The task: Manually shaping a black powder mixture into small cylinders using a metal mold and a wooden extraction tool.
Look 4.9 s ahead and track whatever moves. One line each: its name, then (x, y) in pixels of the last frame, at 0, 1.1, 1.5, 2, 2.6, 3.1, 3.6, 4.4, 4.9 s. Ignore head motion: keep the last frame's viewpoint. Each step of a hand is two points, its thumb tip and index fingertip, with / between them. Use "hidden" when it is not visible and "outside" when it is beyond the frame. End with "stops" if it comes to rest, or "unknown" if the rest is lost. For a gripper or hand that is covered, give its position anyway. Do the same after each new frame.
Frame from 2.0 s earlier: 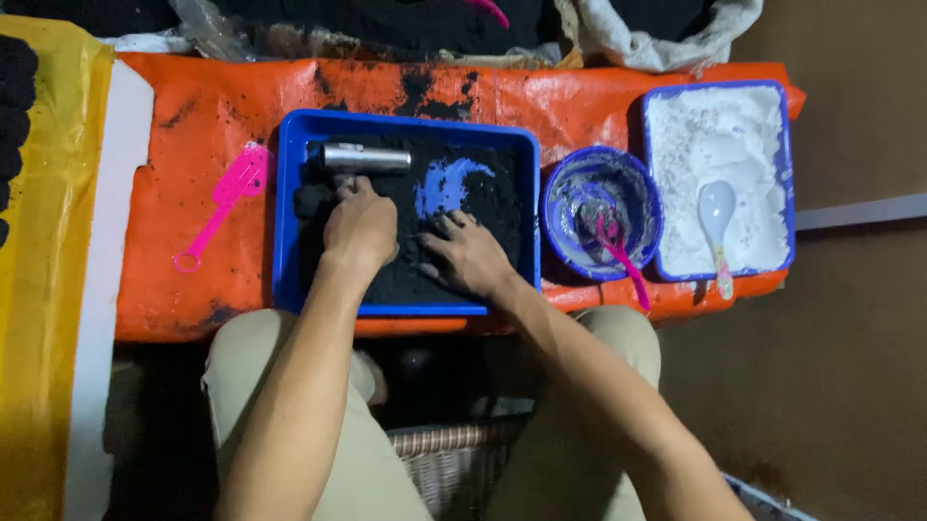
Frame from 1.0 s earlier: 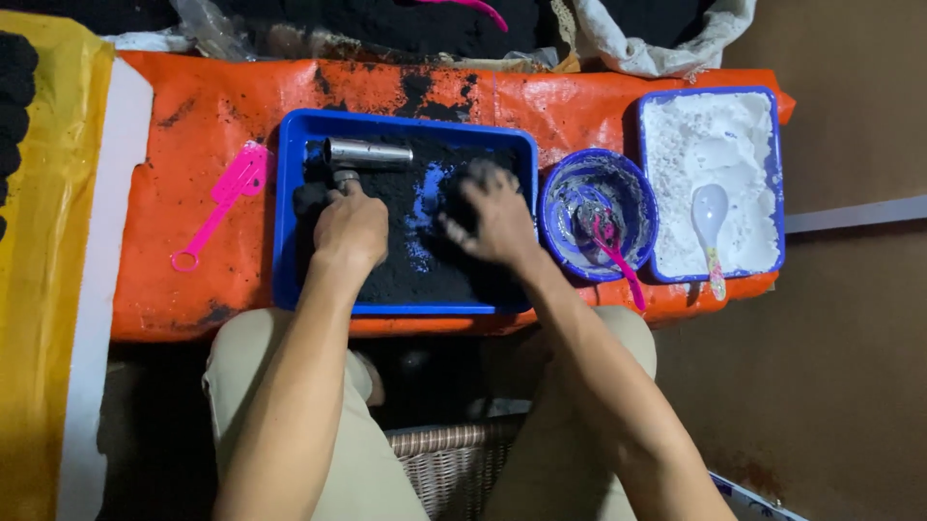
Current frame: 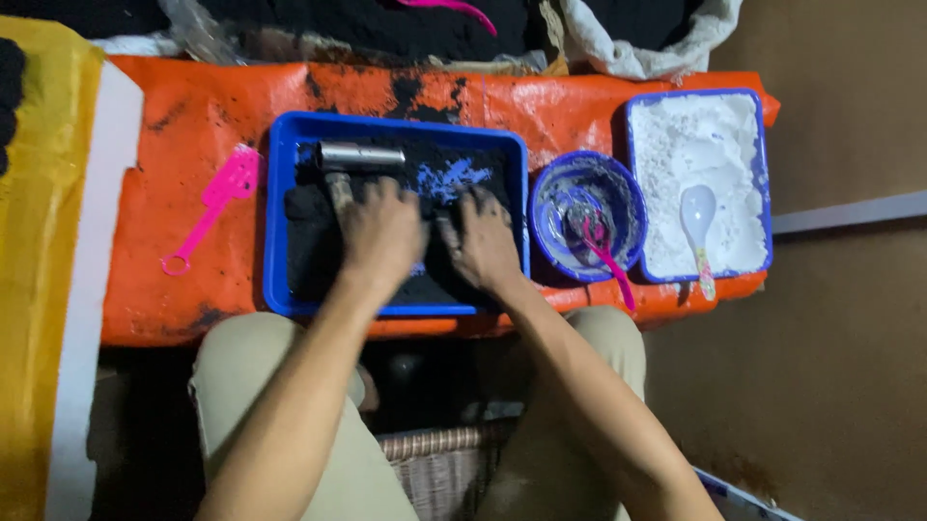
lump of black powder mixture: (303, 201) (303, 201) (303, 201) (303, 201) (314, 204) (466, 216) (460, 215) hidden hidden
left hand: (416, 223)/(404, 206) (493, 238)/(484, 209) (478, 232)/(479, 209) (505, 234)/(499, 210) (467, 292)/(450, 236) (444, 259)/(428, 224) (461, 239)/(452, 201) (454, 224)/(444, 207) (441, 224)/(434, 200)
right hand: (441, 224)/(461, 193) (508, 187)/(495, 178) (511, 191)/(502, 180) (328, 243)/(328, 215) (314, 207)/(319, 196) (467, 217)/(464, 195) (474, 223)/(467, 212) (462, 205)/(463, 210) (466, 215)/(462, 214)

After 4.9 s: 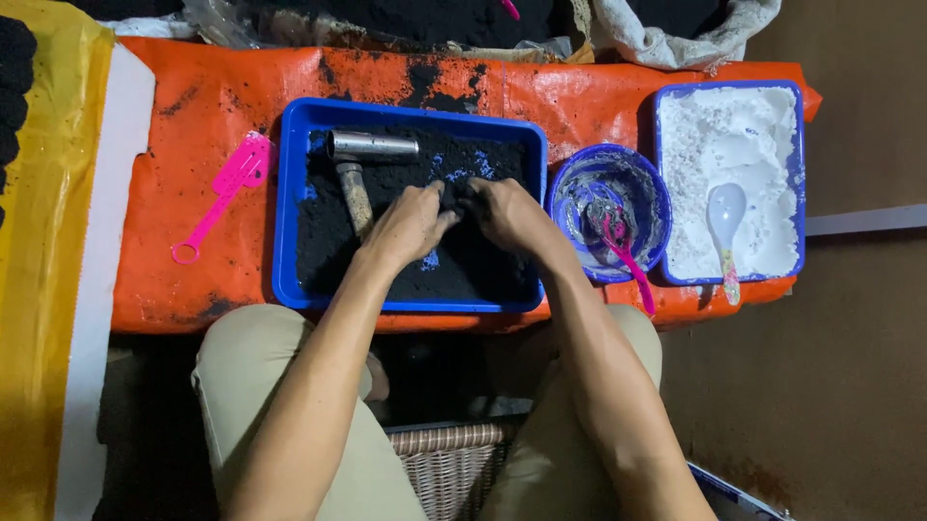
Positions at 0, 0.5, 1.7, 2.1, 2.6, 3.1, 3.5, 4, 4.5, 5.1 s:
left hand: (449, 219)/(442, 194) (450, 220)/(443, 184) (437, 210)/(442, 199) (471, 228)/(473, 195) (468, 226)/(480, 205) (467, 214)/(465, 219) (472, 207)/(472, 188) (443, 174)/(440, 154) (424, 166)/(423, 155) (429, 143)/(427, 159)
right hand: (475, 210)/(472, 208) (466, 216)/(467, 208) (497, 221)/(492, 216) (504, 224)/(502, 214) (503, 231)/(495, 224) (503, 220)/(499, 216) (497, 223)/(497, 218) (437, 225)/(454, 178) (448, 202)/(453, 194) (426, 214)/(428, 211)

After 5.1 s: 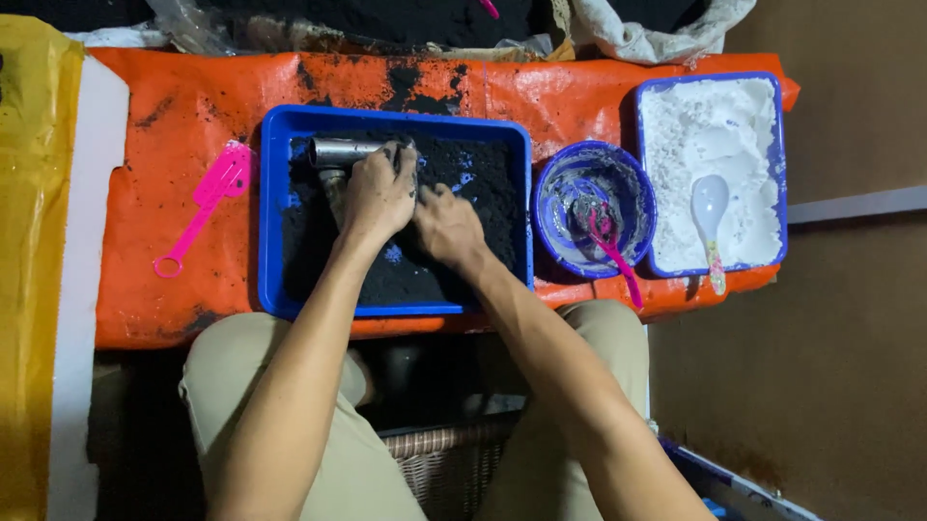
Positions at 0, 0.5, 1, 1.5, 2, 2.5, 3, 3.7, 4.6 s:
left hand: (410, 150)/(409, 165) (445, 185)/(433, 170) (425, 168)/(409, 159) (459, 199)/(455, 172) (511, 251)/(502, 185) (502, 222)/(494, 208) (500, 296)/(507, 237) (479, 225)/(488, 205) (436, 217)/(429, 189)
right hand: (412, 220)/(414, 217) (445, 229)/(451, 190) (422, 198)/(426, 176) (460, 213)/(452, 180) (533, 173)/(506, 163) (523, 186)/(497, 188) (537, 187)/(513, 188) (531, 190)/(514, 183) (476, 204)/(478, 194)

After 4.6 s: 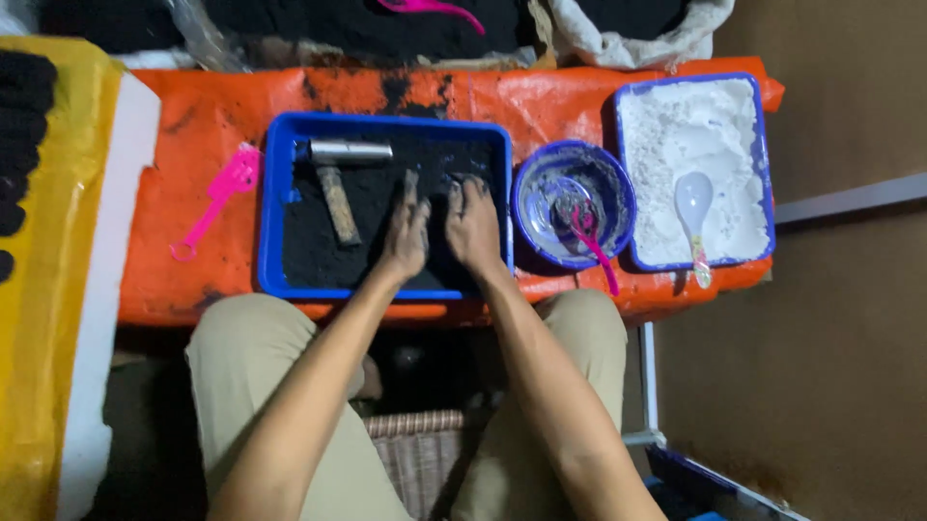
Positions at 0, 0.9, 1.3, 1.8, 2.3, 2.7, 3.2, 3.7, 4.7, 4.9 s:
left hand: (424, 208)/(419, 184) (348, 156)/(371, 167) (333, 143)/(364, 146) (323, 122)/(370, 130) (413, 205)/(402, 176) (430, 255)/(415, 175) (423, 230)/(421, 163) (453, 222)/(463, 162) (451, 194)/(454, 187) (442, 232)/(445, 166)
right hand: (455, 192)/(460, 185) (423, 208)/(417, 198) (408, 218)/(432, 180) (423, 213)/(426, 186) (447, 208)/(442, 192) (452, 223)/(456, 193) (451, 224)/(454, 198) (445, 223)/(460, 183) (474, 205)/(478, 186) (463, 184)/(476, 177)

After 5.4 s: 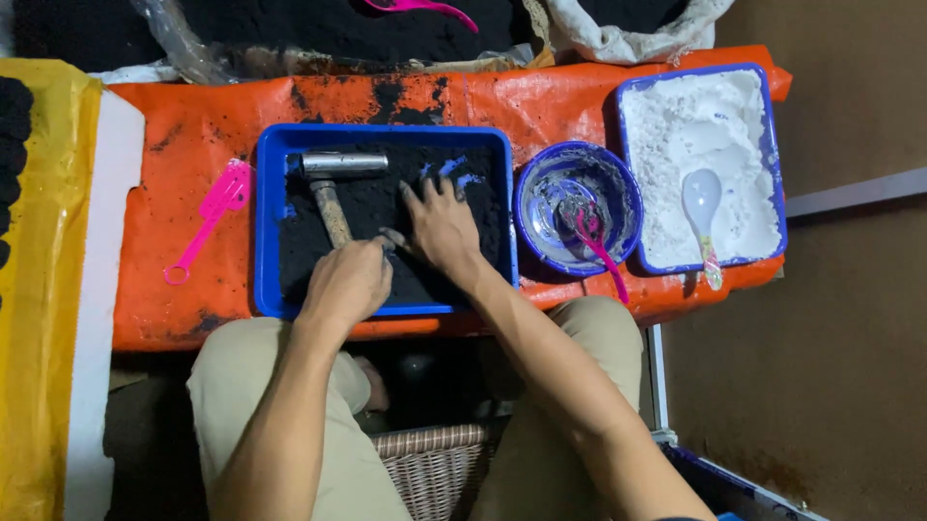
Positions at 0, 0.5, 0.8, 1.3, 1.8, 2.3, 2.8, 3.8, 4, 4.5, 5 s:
left hand: (388, 264)/(390, 254) (377, 247)/(381, 231) (372, 241)/(374, 225) (361, 227)/(355, 215) (367, 226)/(365, 213) (366, 220)/(365, 209) (376, 205)/(377, 197) (366, 195)/(370, 190) (371, 199)/(372, 194) (358, 195)/(358, 188) (337, 197)/(331, 159)
right hand: (401, 232)/(404, 184) (416, 236)/(420, 220) (396, 246)/(429, 196) (404, 268)/(396, 240) (416, 245)/(432, 183) (405, 231)/(403, 202) (407, 243)/(464, 209) (397, 184)/(427, 148) (402, 188)/(411, 161) (406, 198)/(415, 186) (412, 202)/(406, 192)

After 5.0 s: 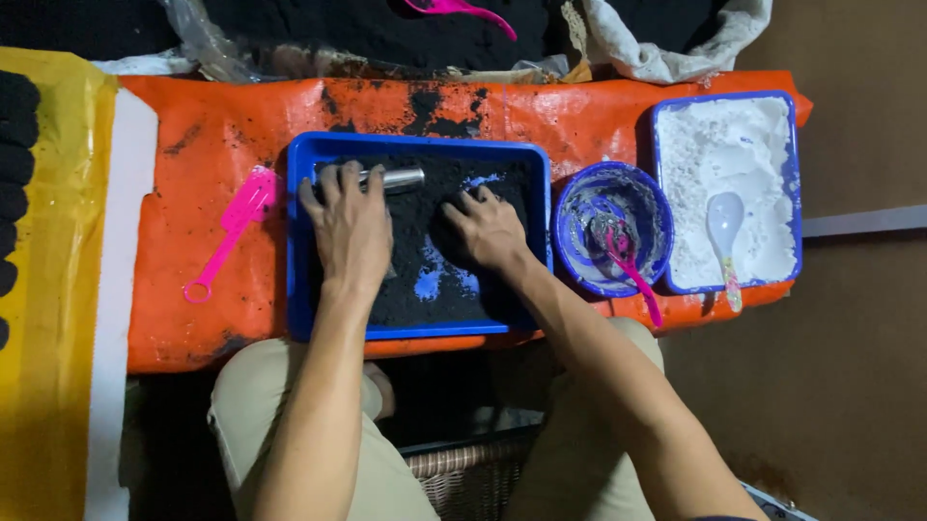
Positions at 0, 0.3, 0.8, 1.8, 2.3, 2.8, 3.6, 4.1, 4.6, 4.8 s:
metal cylinder mold: (381, 179) (391, 188) (422, 209) (442, 239) (436, 224) (434, 218) (426, 209) (415, 202) (401, 190) (397, 189)
left hand: (381, 215)/(377, 175) (384, 215)/(376, 185) (441, 224)/(436, 192) (457, 259)/(457, 227) (452, 244)/(450, 212) (452, 239)/(446, 204) (451, 224)/(442, 193) (442, 216)/(429, 190) (434, 205)/(415, 174) (429, 198)/(412, 170)
right hand: (454, 221)/(446, 209) (458, 221)/(461, 201) (473, 225)/(477, 191) (485, 213)/(501, 197) (501, 215)/(499, 196) (513, 224)/(519, 207) (519, 217)/(517, 202) (523, 218)/(520, 224) (496, 241)/(502, 168) (449, 259)/(456, 192)

